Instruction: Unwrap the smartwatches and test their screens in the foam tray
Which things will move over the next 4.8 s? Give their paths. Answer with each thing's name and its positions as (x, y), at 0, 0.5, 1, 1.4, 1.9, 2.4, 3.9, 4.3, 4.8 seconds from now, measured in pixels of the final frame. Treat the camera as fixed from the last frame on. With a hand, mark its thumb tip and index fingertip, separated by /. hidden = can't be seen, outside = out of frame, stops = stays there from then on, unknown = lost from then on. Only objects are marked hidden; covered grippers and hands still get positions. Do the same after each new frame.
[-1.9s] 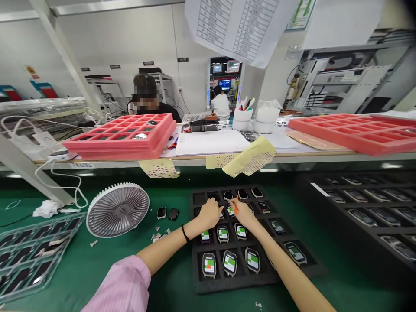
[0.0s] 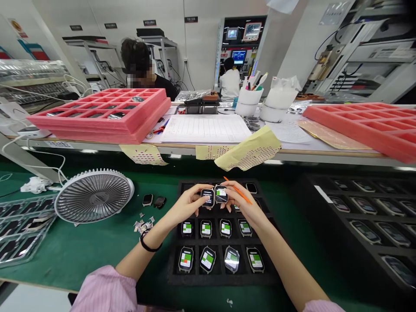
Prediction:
left hand: (211, 196)/(213, 188) (209, 192)/(213, 187) (211, 195)/(212, 188) (212, 194)/(213, 188) (214, 208)/(213, 186) (213, 200)/(210, 185) (208, 190)/(211, 192) (212, 198)/(211, 185) (207, 190)/(211, 188)

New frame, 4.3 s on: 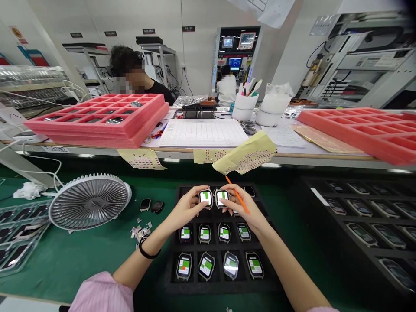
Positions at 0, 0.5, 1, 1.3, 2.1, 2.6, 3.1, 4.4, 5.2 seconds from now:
silver smartwatch: (205, 198) (204, 202) (203, 201) (204, 200) (205, 196) (202, 195) (202, 194) (212, 211) (211, 213)
silver smartwatch: (222, 198) (226, 200) (221, 197) (221, 197) (224, 195) (222, 195) (227, 196) (221, 207) (220, 209)
orange plastic stick: (237, 195) (239, 194) (238, 194) (236, 194) (237, 194) (237, 194) (239, 192) (233, 208) (229, 206)
left hand: (210, 202)/(210, 189) (206, 193)/(210, 192) (210, 201)/(208, 194) (209, 199)/(209, 192) (211, 204)/(209, 187) (207, 197)/(206, 186) (208, 202)/(206, 185) (210, 214)/(220, 200) (211, 215)/(222, 201)
right hand: (221, 200)/(222, 191) (221, 197)/(225, 193) (223, 197)/(220, 190) (220, 202)/(220, 190) (220, 200)/(223, 189) (223, 196)/(222, 188) (225, 195)/(224, 188) (220, 212)/(209, 201) (215, 217)/(209, 200)

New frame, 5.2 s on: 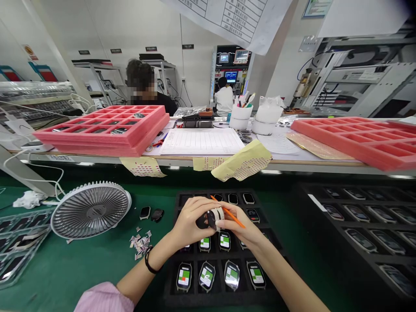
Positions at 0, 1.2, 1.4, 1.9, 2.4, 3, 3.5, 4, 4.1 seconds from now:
silver smartwatch: (211, 219) (208, 213) (208, 211) (210, 214) (209, 212) (210, 208) (196, 205) (185, 218) (186, 218)
silver smartwatch: (220, 215) (216, 210) (216, 209) (218, 211) (216, 211) (222, 208) (214, 207) (204, 219) (204, 219)
orange plastic stick: (228, 212) (261, 223) (261, 226) (261, 226) (239, 209) (240, 206) (230, 202) (222, 206) (234, 204)
left hand: (211, 222)/(221, 207) (210, 221)/(214, 199) (210, 221)/(213, 199) (211, 222)/(216, 200) (209, 219)/(215, 202) (216, 220)/(212, 198) (202, 214)/(201, 198) (189, 222)/(190, 215) (189, 222)/(191, 216)
right hand: (214, 223)/(209, 206) (253, 210)/(231, 220) (250, 212)/(229, 220) (249, 212)/(228, 225) (222, 210)/(231, 212) (226, 203)/(234, 209) (215, 203)/(225, 206) (213, 209)/(219, 211) (224, 205)/(230, 208)

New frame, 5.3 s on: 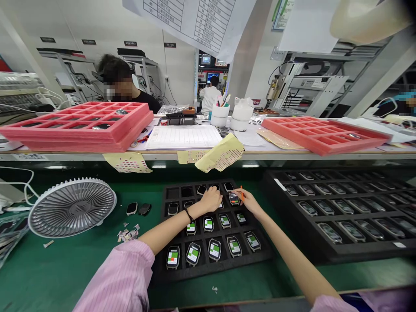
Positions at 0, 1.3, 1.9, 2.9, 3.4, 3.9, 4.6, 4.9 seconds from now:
silver smartwatch: (219, 203) (200, 192) (193, 193) (194, 193) (193, 192) (194, 192) (194, 192) (193, 195)
silver smartwatch: (234, 198) (214, 190) (207, 189) (209, 191) (207, 190) (206, 189) (206, 190) (209, 192)
orange plastic stick: (241, 196) (225, 184) (219, 188) stops
left hand: (222, 196)/(221, 199) (203, 193)/(203, 185) (196, 189)/(196, 187) (196, 188)/(198, 187) (198, 193)/(197, 185) (196, 190)/(197, 185) (199, 197)/(197, 185) (197, 191)/(197, 189)
right hand: (234, 192)/(232, 194) (216, 183)/(213, 184) (210, 190)/(207, 185) (210, 189)/(208, 187) (210, 190)/(207, 186) (208, 196)/(206, 186) (207, 198)/(206, 186) (208, 192)/(207, 190)

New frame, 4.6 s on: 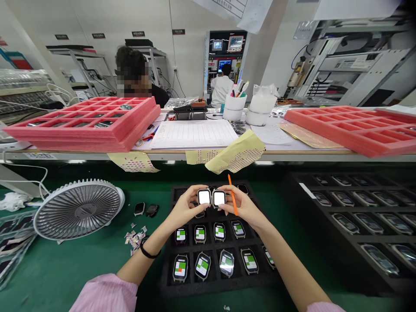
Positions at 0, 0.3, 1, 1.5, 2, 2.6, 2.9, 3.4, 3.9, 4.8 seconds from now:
left hand: (210, 204)/(208, 189) (207, 198)/(208, 194) (207, 197)/(208, 190) (204, 194)/(207, 190) (205, 194)/(206, 191) (209, 202)/(206, 190) (208, 199)/(206, 194) (208, 197)/(208, 191) (207, 198)/(207, 189) (209, 205)/(205, 185)
right hand: (219, 206)/(217, 191) (220, 199)/(219, 195) (221, 199)/(219, 192) (222, 196)/(218, 192) (223, 196)/(220, 194) (220, 204)/(219, 192) (221, 202)/(221, 194) (222, 200)/(220, 191) (223, 202)/(220, 188) (220, 198)/(217, 188)

